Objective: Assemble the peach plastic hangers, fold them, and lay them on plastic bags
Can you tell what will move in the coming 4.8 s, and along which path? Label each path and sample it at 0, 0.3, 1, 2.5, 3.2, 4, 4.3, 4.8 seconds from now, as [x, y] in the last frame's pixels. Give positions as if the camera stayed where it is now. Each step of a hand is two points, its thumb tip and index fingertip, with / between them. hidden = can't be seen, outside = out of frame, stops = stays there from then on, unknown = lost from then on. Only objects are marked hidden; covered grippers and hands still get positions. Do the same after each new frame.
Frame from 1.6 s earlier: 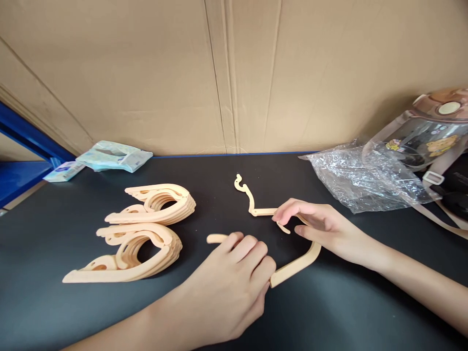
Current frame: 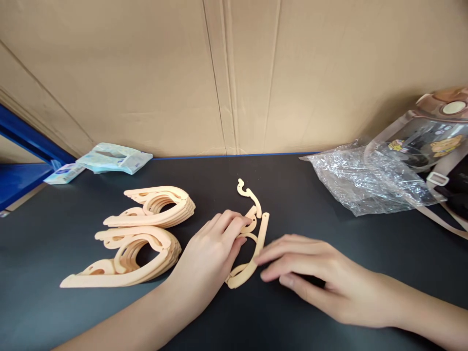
peach folding hanger: [245, 255] [238, 260] [230, 240] [223, 228] [220, 224] [222, 224] [223, 225] [225, 228]
small peach hanger arm piece: [250, 196] [250, 196] [248, 194] [289, 244] [291, 254] [288, 260] [288, 262] [296, 257]
left hand: [237, 234]/[250, 228] [223, 230]/[236, 217] [254, 276]/[276, 261] [258, 254]/[266, 254] [259, 255]/[280, 245] [261, 255]/[271, 250] [262, 257]/[269, 255] [260, 258]/[266, 260]
right hand: [283, 276]/[259, 282] [282, 262]/[265, 250] [243, 193]/[248, 194] [288, 248]/[290, 258] [287, 264]/[293, 264] [286, 269]/[296, 263] [285, 274]/[297, 264] [285, 259]/[291, 242]

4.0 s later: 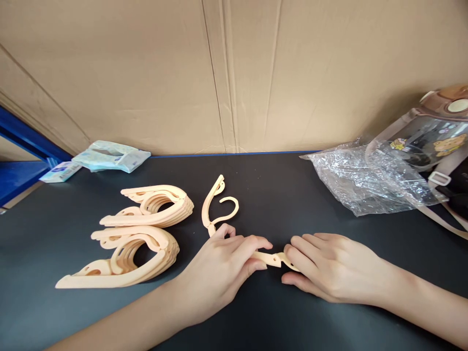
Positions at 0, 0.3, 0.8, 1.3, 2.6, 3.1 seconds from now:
peach folding hanger: [221, 224] [222, 225] [224, 228] [233, 224] [284, 253] [281, 247]
small peach hanger arm piece: [287, 261] [288, 263] [295, 259] [263, 239] hidden hidden
left hand: [260, 256]/[270, 251] [260, 258]/[268, 256] [259, 259]/[265, 261] [262, 262]/[274, 259] [245, 242]/[258, 232] [260, 257]/[258, 239]
right hand: [285, 270]/[296, 264] [284, 275]/[296, 265] [285, 260]/[291, 242] [280, 281]/[270, 248] [298, 219]/[281, 224] [292, 229]/[278, 230]

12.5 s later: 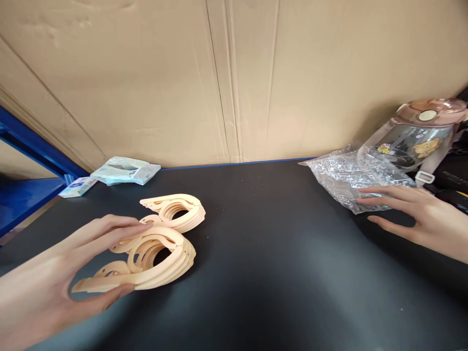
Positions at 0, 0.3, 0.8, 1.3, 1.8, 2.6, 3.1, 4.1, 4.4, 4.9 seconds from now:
clear plastic bag: [362, 182] [363, 182] [372, 165] [294, 224] [296, 246] [287, 251] stops
peach folding hanger: [172, 210] [172, 210] [172, 210] [172, 210] [172, 210] [172, 210] [168, 209] [337, 210] [319, 209] [300, 216]
right hand: [371, 215]/[357, 205] [367, 213]/[359, 210] [389, 188]/[388, 185] [273, 260]/[277, 264] [248, 224]/[238, 213] [187, 218]/[174, 184] [174, 220]/[160, 185] [348, 220]/[329, 191] [330, 219]/[312, 195] [321, 223]/[304, 194]

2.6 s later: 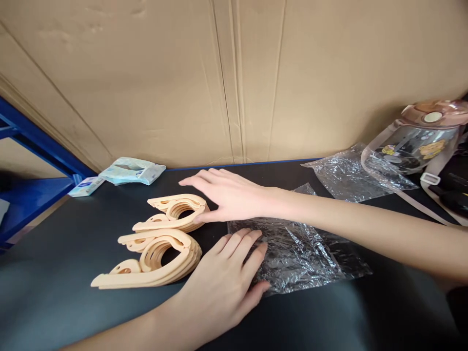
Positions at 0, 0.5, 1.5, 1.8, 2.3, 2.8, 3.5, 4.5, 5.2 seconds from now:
peach folding hanger: [175, 210] [174, 208] [343, 210] [324, 209] [305, 216] [287, 216] [267, 217] [260, 219] [258, 219]
left hand: [265, 273]/[266, 246] [259, 271]/[264, 243] [253, 268]/[267, 238] [254, 272]/[268, 241] [255, 279]/[272, 249] [256, 285]/[275, 253] [255, 288]/[274, 249] stops
right hand: [194, 217]/[182, 184] [182, 219]/[168, 185] [353, 221]/[335, 192] [335, 220]/[317, 196] [326, 223]/[308, 195] [306, 224]/[300, 199] [294, 218]/[291, 198] [300, 224]/[287, 205] [222, 198]/[207, 186]

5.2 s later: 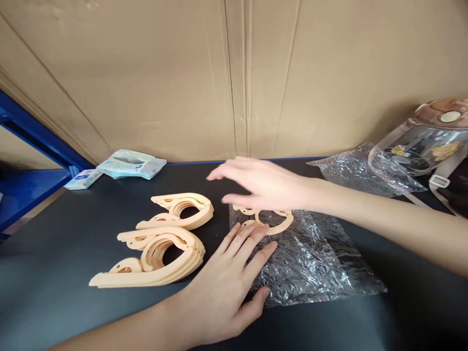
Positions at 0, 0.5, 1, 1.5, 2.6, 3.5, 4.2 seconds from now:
peach folding hanger: [179, 209] [177, 209] [347, 186] [358, 246] [282, 258] stops
left hand: [259, 288]/[277, 249] [266, 287]/[270, 237] [266, 275]/[272, 235] [266, 275]/[271, 233] [270, 278]/[272, 233] [270, 282]/[273, 236] [270, 280]/[273, 237]
right hand: [228, 195]/[212, 183] [190, 221]/[175, 194] [379, 197]/[358, 162] [377, 247]/[355, 213] [336, 254]/[313, 241] [232, 214]/[214, 192] [195, 224]/[178, 187]

